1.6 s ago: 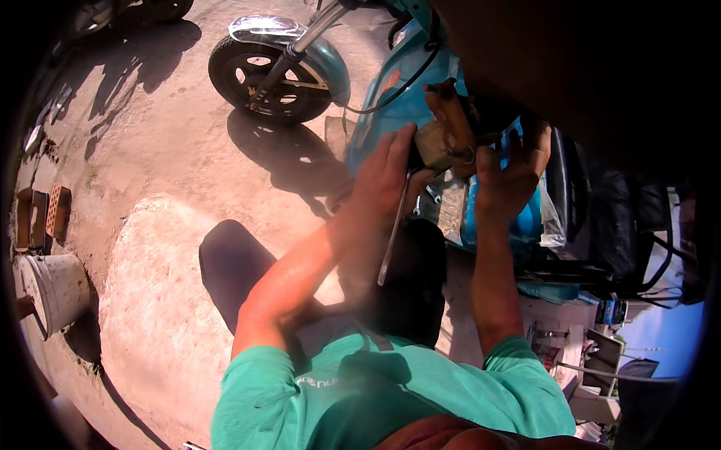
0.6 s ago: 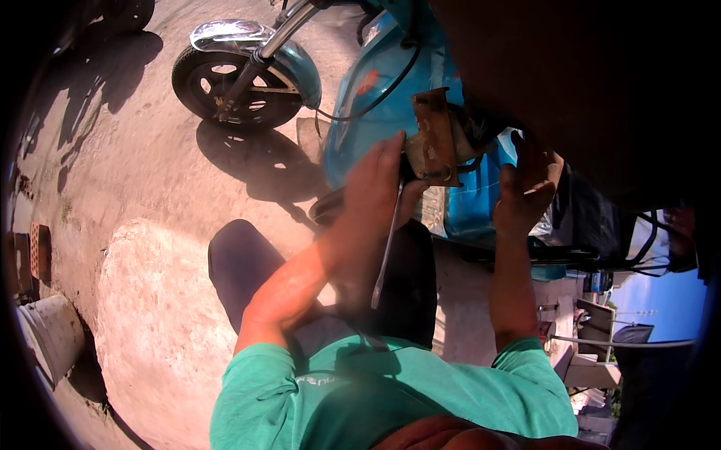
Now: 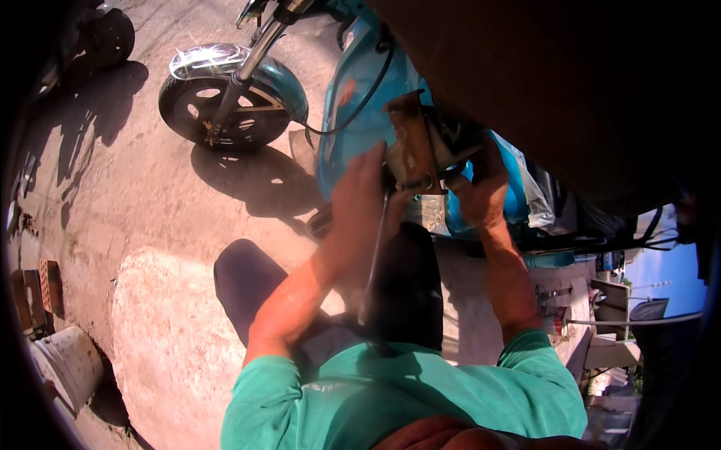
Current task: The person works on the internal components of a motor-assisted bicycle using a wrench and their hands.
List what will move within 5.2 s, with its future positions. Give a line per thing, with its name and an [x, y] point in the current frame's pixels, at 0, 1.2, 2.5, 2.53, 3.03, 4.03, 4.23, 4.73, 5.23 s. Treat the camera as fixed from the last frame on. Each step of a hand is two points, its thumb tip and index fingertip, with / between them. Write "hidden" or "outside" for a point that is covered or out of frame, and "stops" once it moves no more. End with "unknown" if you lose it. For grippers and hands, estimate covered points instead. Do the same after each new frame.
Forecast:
large silver open-end wrench: [375, 254] [334, 258] [250, 206] stops
rusty metal bracket with U-bolts: [419, 144] [418, 140] [423, 144] [423, 144] [416, 143] [376, 148] [376, 147] [391, 136] [418, 141]
left hand: [404, 192]/[379, 140] [398, 184]/[386, 140] [393, 94]/[400, 97] [391, 94]/[398, 98] [401, 90]/[400, 89] [338, 93]/[344, 71] [325, 88]/[334, 63] [368, 183]/[390, 102] [421, 202]/[398, 87]
right hand: [440, 181]/[463, 124] [389, 183]/[396, 148] [369, 176]/[410, 123] [368, 176]/[411, 120] [370, 178]/[399, 134] [355, 181]/[430, 115] [362, 181]/[440, 116] [368, 178]/[446, 115] [363, 175]/[464, 120]

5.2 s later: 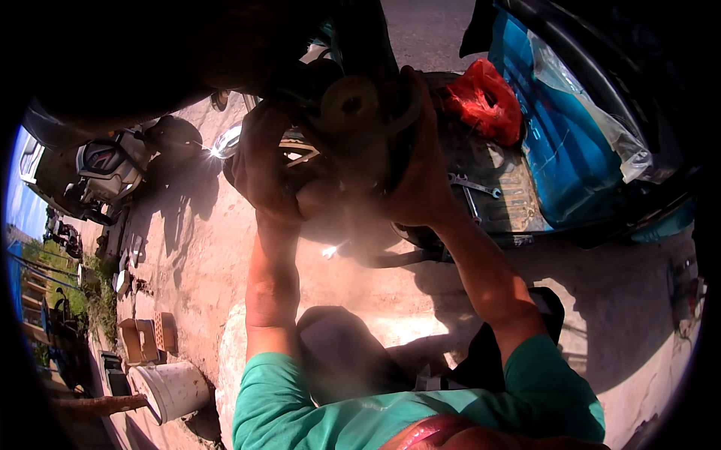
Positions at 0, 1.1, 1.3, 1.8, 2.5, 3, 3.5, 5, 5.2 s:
large silver open-end wrench: [338, 249] [338, 249] [338, 249] [342, 243] [300, 246] [158, 188] [208, 119] [293, 170] [291, 155]
rusty metal bracket with U-bolts: [349, 129] [363, 130] [375, 127] [468, 86] [395, 123] [355, 130] [343, 133] [356, 134] [349, 133]
left hand: [336, 201]/[281, 95] [312, 163]/[260, 114] [285, 197]/[273, 176] [334, 248]/[332, 243] [314, 242]/[316, 243] [146, 161]/[160, 153] [162, 105]/[175, 103] [317, 203]/[308, 163] [310, 167]/[311, 140]
right hand: [344, 191]/[413, 72] [351, 186]/[405, 63] [360, 180]/[396, 82] [434, 172]/[497, 100] [380, 188]/[397, 107] [355, 188]/[406, 64] [348, 190]/[400, 66] [354, 190]/[405, 65] [348, 189]/[397, 61]

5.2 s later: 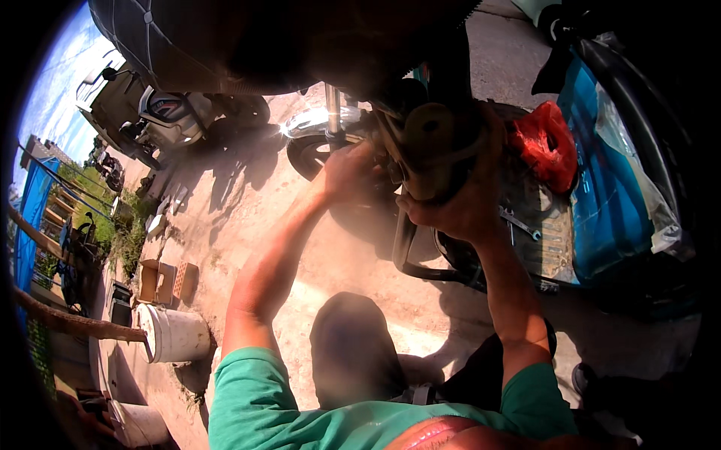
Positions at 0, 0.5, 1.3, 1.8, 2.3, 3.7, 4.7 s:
large silver open-end wrench: [366, 152] [355, 110] [302, 157] [291, 168] [335, 176] [319, 91] [290, 126]
left hand: [380, 168]/[386, 143] [363, 109]/[365, 104] [281, 185]/[290, 174] [269, 186]/[292, 155] [323, 229]/[330, 187] [300, 82]/[301, 69] [256, 122]/[279, 119]
right hand: [412, 196]/[480, 97] [411, 193]/[486, 96] [403, 198]/[426, 120] [405, 194]/[482, 95] stops

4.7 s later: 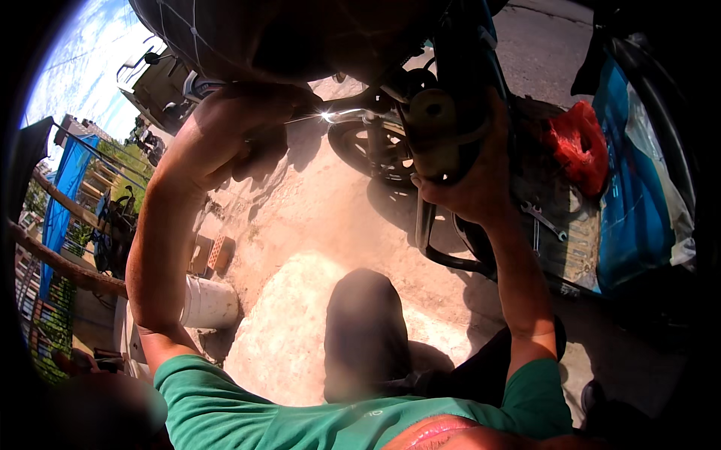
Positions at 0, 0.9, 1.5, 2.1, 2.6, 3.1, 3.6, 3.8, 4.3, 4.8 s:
large silver open-end wrench: [310, 110] [375, 152] [371, 93] [332, 120] [306, 248] [380, 258] [327, 267] [352, 254] [356, 187] [370, 187]
rusty metal bracket with U-bolts: hidden [425, 133] [426, 131] [419, 129] [425, 128] [426, 131] [421, 130] [414, 134] [406, 133] [416, 128]
left hand: [282, 107]/[303, 104] [373, 188]/[373, 166] [384, 95]/[381, 73] [338, 124]/[342, 129] [356, 197]/[375, 189] [416, 165]/[402, 118] [360, 200]/[378, 184] [380, 228]/[391, 226] [386, 172]/[351, 131] [407, 152]/[380, 112]

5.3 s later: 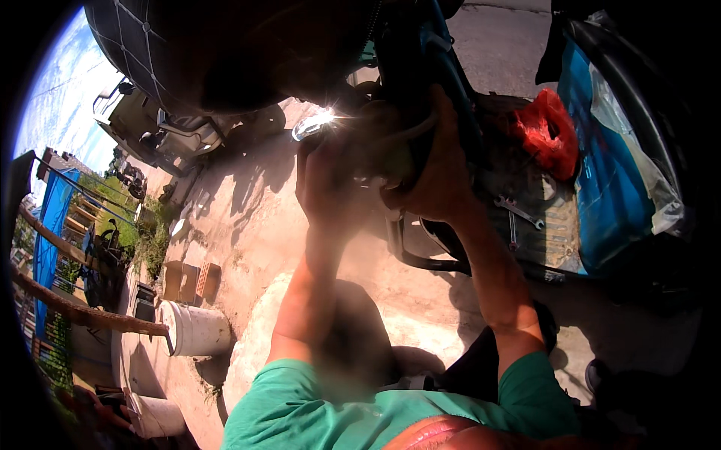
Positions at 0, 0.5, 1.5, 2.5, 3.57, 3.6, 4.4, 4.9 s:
large silver open-end wrench: [351, 199] [365, 198] [345, 175] [275, 215] hidden hidden [272, 265] [294, 225]
rusty metal bracket with U-bolts: [377, 141] [394, 137] [401, 136] [366, 142] [362, 147] [363, 146] [361, 145] [367, 140]
left hand: [393, 167]/[345, 122] [362, 177]/[352, 151] [370, 184]/[374, 167] [264, 240]/[270, 208] [334, 183]/[338, 174] [327, 165]/[331, 157] [301, 280]/[297, 302] [306, 286]/[310, 260]
right hand: [386, 184]/[436, 81] [385, 185]/[441, 79] [384, 185]/[449, 83] [378, 176]/[417, 89] [377, 177]/[418, 105] [376, 177]/[418, 105] [379, 171]/[409, 107] [373, 176]/[425, 95]

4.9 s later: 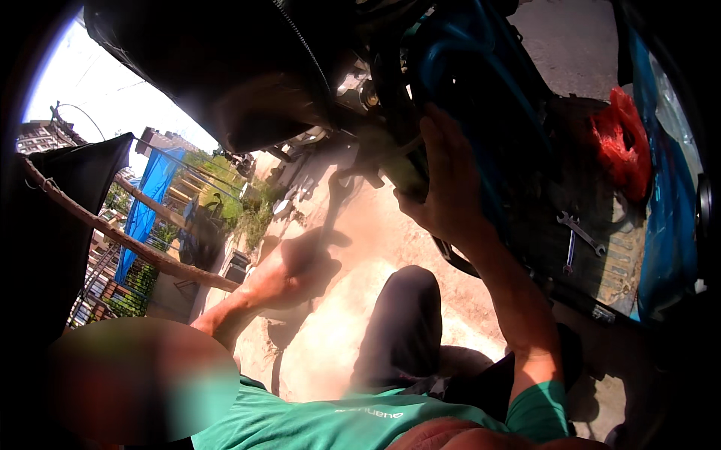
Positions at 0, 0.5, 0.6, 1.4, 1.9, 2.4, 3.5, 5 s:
large silver open-end wrench: [330, 219] [352, 216] [361, 213] [348, 202] [335, 211] [361, 210] [320, 226] [378, 153]
left hand: [329, 265]/[342, 247] [362, 262]/[368, 245] [379, 246]/[381, 229] [342, 223]/[350, 224] [325, 238]/[340, 223] [369, 248]/[371, 216] [314, 262]/[326, 246] [394, 170]/[391, 160]

